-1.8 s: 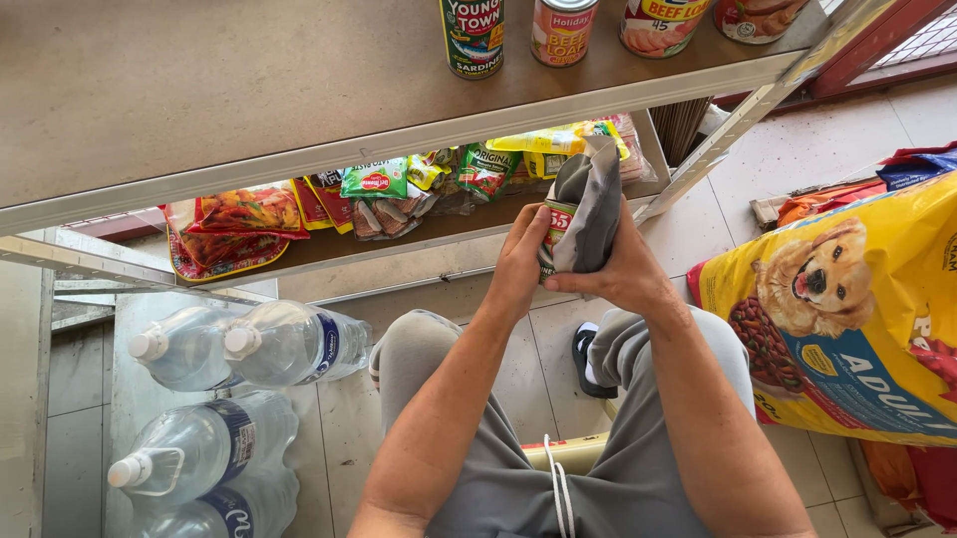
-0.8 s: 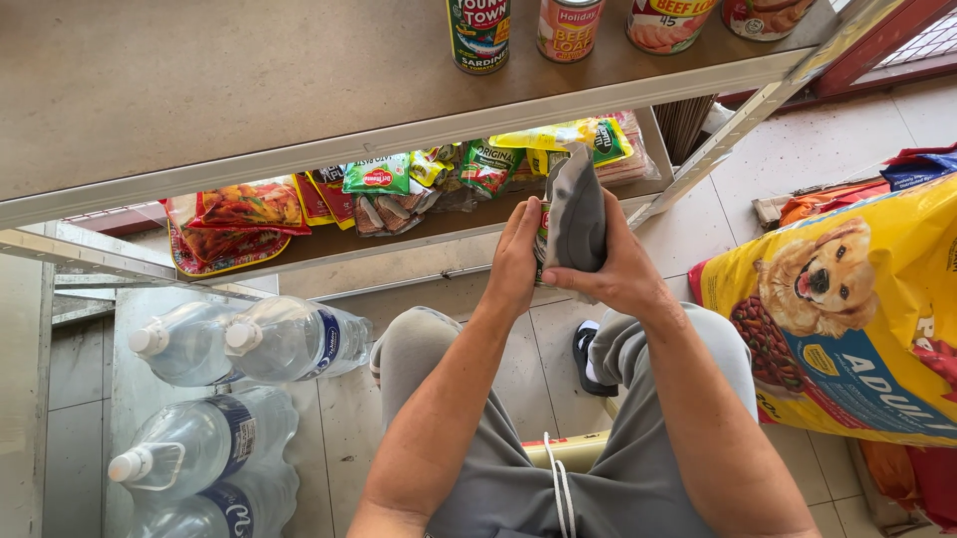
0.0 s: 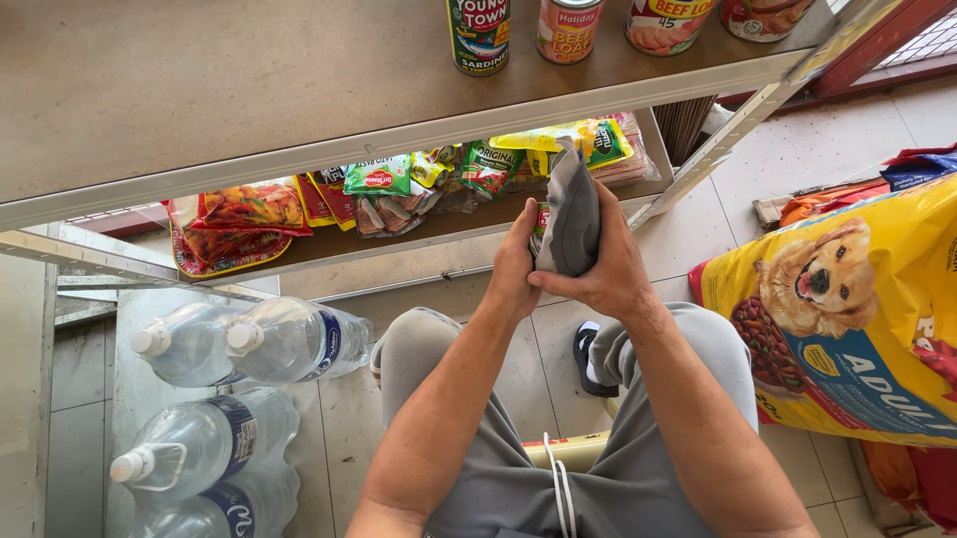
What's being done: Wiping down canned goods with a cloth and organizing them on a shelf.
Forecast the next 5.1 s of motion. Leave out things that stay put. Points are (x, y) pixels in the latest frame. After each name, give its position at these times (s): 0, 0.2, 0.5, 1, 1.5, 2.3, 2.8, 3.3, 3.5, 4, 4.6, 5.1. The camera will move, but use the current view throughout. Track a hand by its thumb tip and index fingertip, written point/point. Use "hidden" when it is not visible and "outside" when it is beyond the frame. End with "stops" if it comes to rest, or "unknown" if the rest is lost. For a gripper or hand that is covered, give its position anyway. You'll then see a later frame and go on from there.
green 555 sardine can: (541, 236) (541, 236) (576, 263) (551, 246) (563, 251) (570, 258) (528, 229) (539, 234) (532, 229) (548, 260) (566, 254) (537, 235)
gray and white cloth: (570, 212) (569, 212) (621, 176) (584, 213) (625, 176) (613, 173) (560, 206) (571, 201) (562, 210) (579, 190) (630, 162) (567, 212)
left hand: (532, 195)/(556, 209) (531, 198)/(559, 208) (571, 222)/(584, 229) (558, 210)/(570, 200) (552, 215)/(572, 214) (560, 219)/(577, 211) (514, 200)/(537, 202) (520, 196)/(549, 215) (501, 194)/(543, 208) (519, 201)/(550, 208) (531, 205)/(571, 206) (513, 192)/(557, 201)
right hand: (521, 284)/(577, 179) (525, 276)/(579, 181) (589, 193)/(619, 182) (534, 280)/(602, 187) (576, 209)/(624, 156) (564, 207)/(603, 170) (514, 247)/(568, 185) (530, 244)/(596, 181) (515, 249)/(584, 186) (527, 236)/(604, 165) (602, 195)/(645, 158) (530, 259)/(588, 180)

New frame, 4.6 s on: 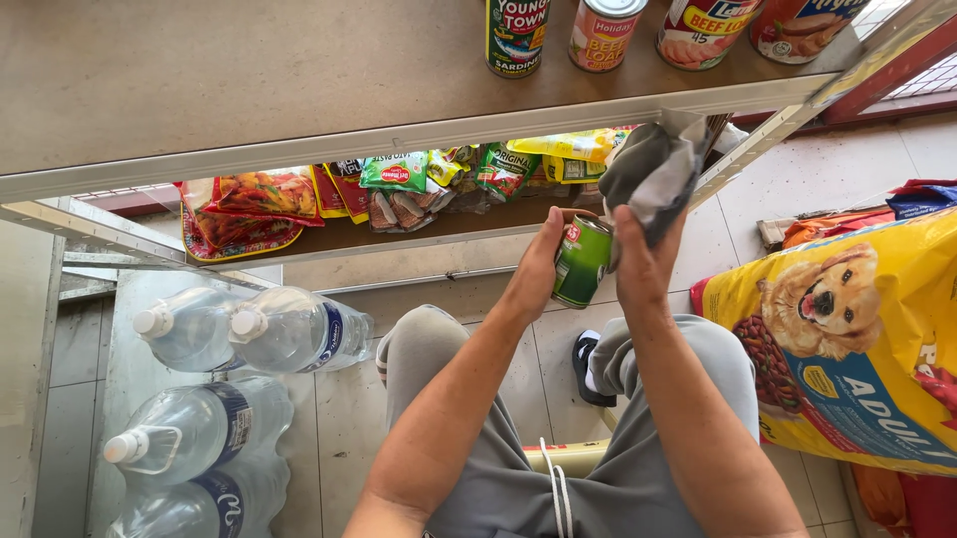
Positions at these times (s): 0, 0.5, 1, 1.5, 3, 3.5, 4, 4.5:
green 555 sardine can: (582, 262) (554, 241) (543, 230) (569, 252) (555, 227) (552, 232) (571, 254) (556, 250)
gray and white cloth: (652, 175) (585, 220) (576, 224) (612, 200) (587, 196) (598, 211) (626, 205) (599, 218)
left hand: (550, 211)/(589, 215) (534, 197)/(576, 209) (518, 198)/(562, 203) (567, 218)/(580, 199) (547, 202)/(563, 196) (525, 190)/(565, 199) (567, 213)/(595, 206) (533, 199)/(575, 222)
right hand: (622, 206)/(666, 172) (546, 264)/(608, 191) (531, 258)/(601, 200) (559, 231)/(615, 190) (537, 244)/(586, 184) (555, 276)/(603, 186) (605, 218)/(626, 198) (547, 244)/(602, 204)

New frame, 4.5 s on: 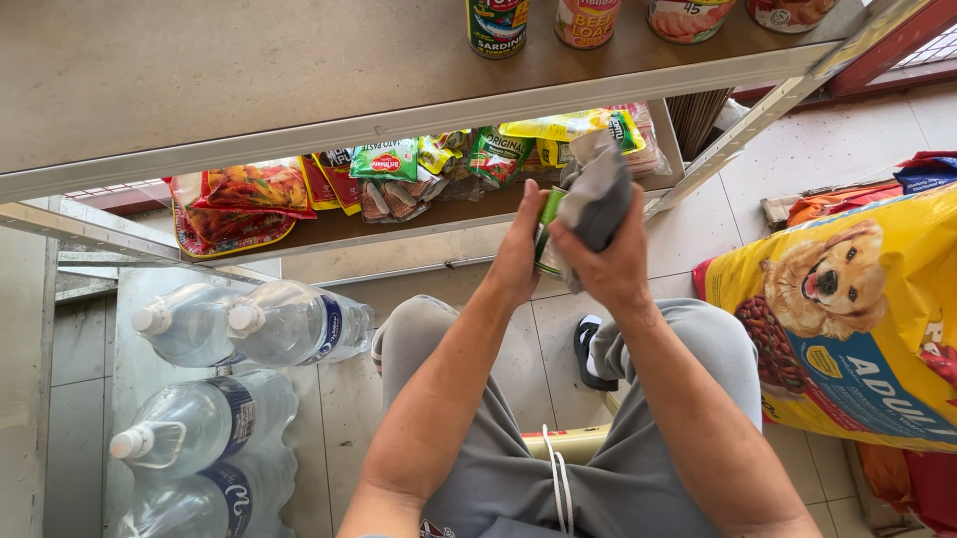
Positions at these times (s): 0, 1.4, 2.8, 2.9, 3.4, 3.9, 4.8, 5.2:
green 555 sardine can: (552, 233) (583, 248) (575, 239) (568, 232) (570, 239) (573, 239) (550, 240) (543, 232)
gray and white cloth: (597, 199) (648, 169) (626, 177) (607, 188) (622, 174) (633, 172) (583, 196) (576, 201)
left hand: (527, 181)/(571, 204) (553, 198)/(586, 211) (568, 206)/(574, 199) (563, 200)/(565, 192) (561, 201)/(572, 197) (573, 211)/(570, 196) (533, 189)/(571, 192) (521, 185)/(561, 183)
right hand: (543, 227)/(599, 185) (626, 170)/(644, 177) (587, 192)/(612, 187) (552, 229)/(597, 186) (565, 202)/(605, 183) (583, 193)/(619, 184) (542, 240)/(592, 180) (527, 257)/(590, 171)

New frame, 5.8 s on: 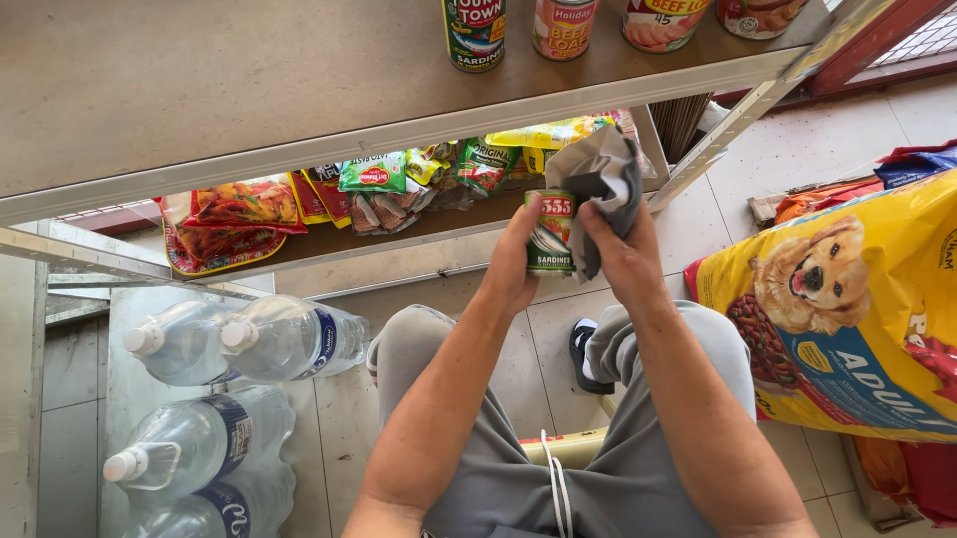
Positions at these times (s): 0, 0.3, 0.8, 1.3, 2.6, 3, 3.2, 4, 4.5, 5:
green 555 sardine can: (549, 233) (550, 247) (565, 229) hidden (548, 222) (550, 222) (548, 223) (542, 219) (530, 212) (540, 220)
gray and white cloth: (600, 179) (580, 198) (639, 187) (557, 237) (573, 242) (570, 243) (570, 243) (572, 243) (607, 240) (568, 244)
left hand: (533, 197)/(554, 198) (526, 188)/(569, 204) (587, 257)/(573, 195) (565, 228)/(557, 185) (564, 239)/(556, 185) (565, 249)/(561, 190) (561, 252)/(561, 193) (558, 237)/(544, 184) (555, 226)/(530, 177) (569, 260)/(568, 205)
right hand: (580, 203)/(595, 202) (539, 232)/(583, 182) (614, 223)/(633, 199) (554, 262)/(550, 220) (577, 261)/(567, 210) (575, 262)/(558, 202) (574, 262)/(553, 203) (572, 256)/(558, 213) (619, 244)/(601, 204) (570, 259)/(551, 215)

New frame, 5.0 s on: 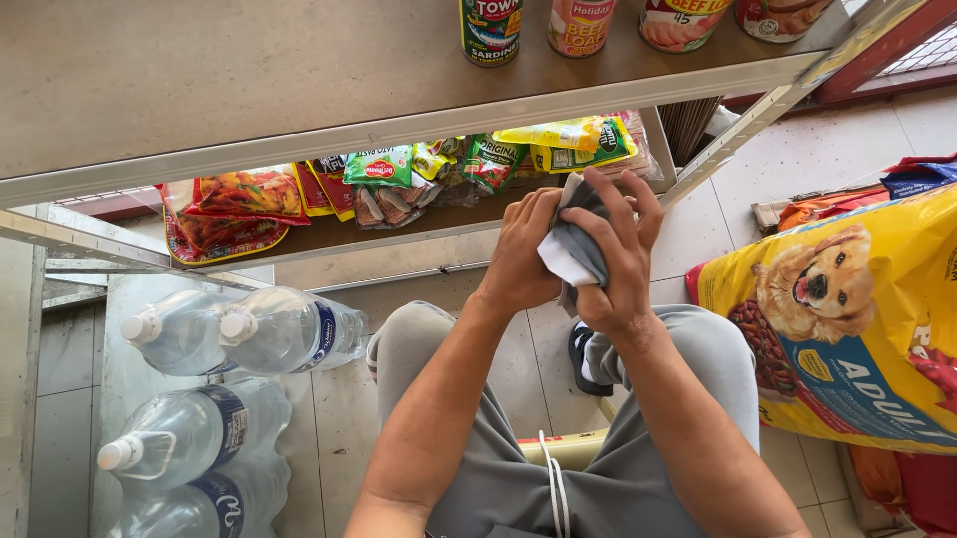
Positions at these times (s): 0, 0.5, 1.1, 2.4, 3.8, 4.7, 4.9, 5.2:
green 555 sardine can: (545, 218) (554, 225) hidden hidden (556, 221) (553, 230) (545, 208) (524, 175)
gray and white cloth: (574, 242) (593, 257) (572, 243) (572, 234) (608, 252) (596, 247) (632, 227) (621, 228)
left hand: (573, 259)/(574, 203) (563, 259)/(566, 198) (573, 262)/(575, 205) (566, 264)/(573, 202) (568, 252)/(567, 189) (574, 265)/(571, 197) (576, 245)/(554, 175) (524, 201)/(493, 160)
right hand: (576, 258)/(557, 213) (584, 271)/(564, 246) (582, 259)/(556, 211) (577, 254)/(555, 208) (643, 226)/(598, 210) (599, 250)/(572, 235) (665, 207)/(656, 186) (698, 195)/(651, 178)

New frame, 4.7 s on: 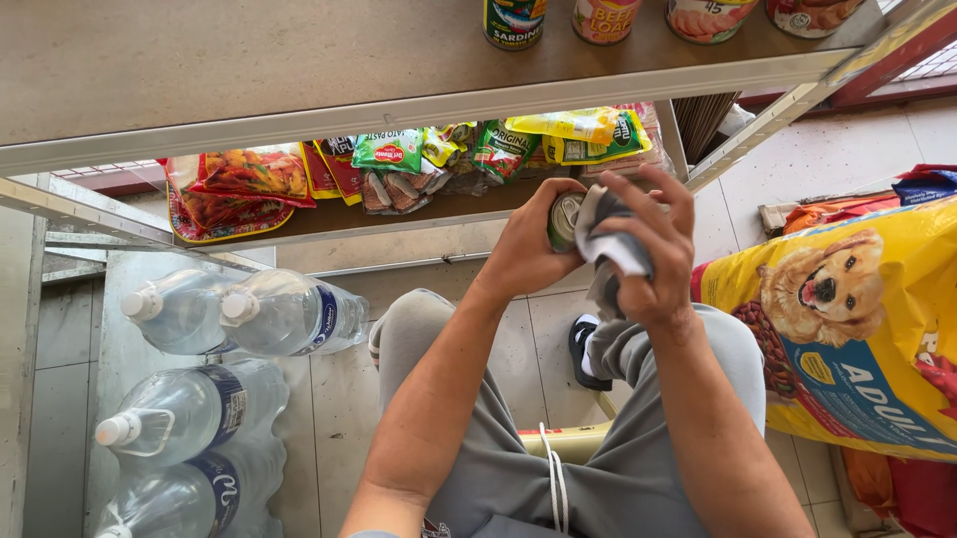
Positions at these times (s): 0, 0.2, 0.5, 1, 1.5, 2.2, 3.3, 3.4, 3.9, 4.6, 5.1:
green 555 sardine can: (565, 223) (559, 200) (538, 165) (541, 192) (568, 223) (564, 225) (574, 236) (574, 234) (582, 241) (576, 235) (577, 231)
gray and white cloth: (610, 242) (646, 223) (635, 224) (629, 228) (606, 218) (608, 241) (605, 227) (604, 227) (613, 248) (606, 228) (599, 250)
left hand: (585, 259)/(585, 190) (589, 239)/(569, 166) (537, 192)/(507, 148) (591, 222)/(556, 173) (598, 242)/(587, 189) (591, 248)/(580, 198) (589, 249)/(590, 213) (587, 249)/(588, 213) (602, 262)/(599, 214) (588, 246)/(593, 203) (593, 247)/(591, 199)
right hand: (614, 245)/(586, 229) (682, 204)/(673, 182) (716, 193)/(668, 173) (701, 199)/(665, 176) (612, 260)/(590, 193) (608, 257)/(581, 239) (613, 256)/(577, 223) (608, 259)/(572, 228) (666, 245)/(593, 238) (608, 256)/(578, 223) (628, 246)/(586, 242)

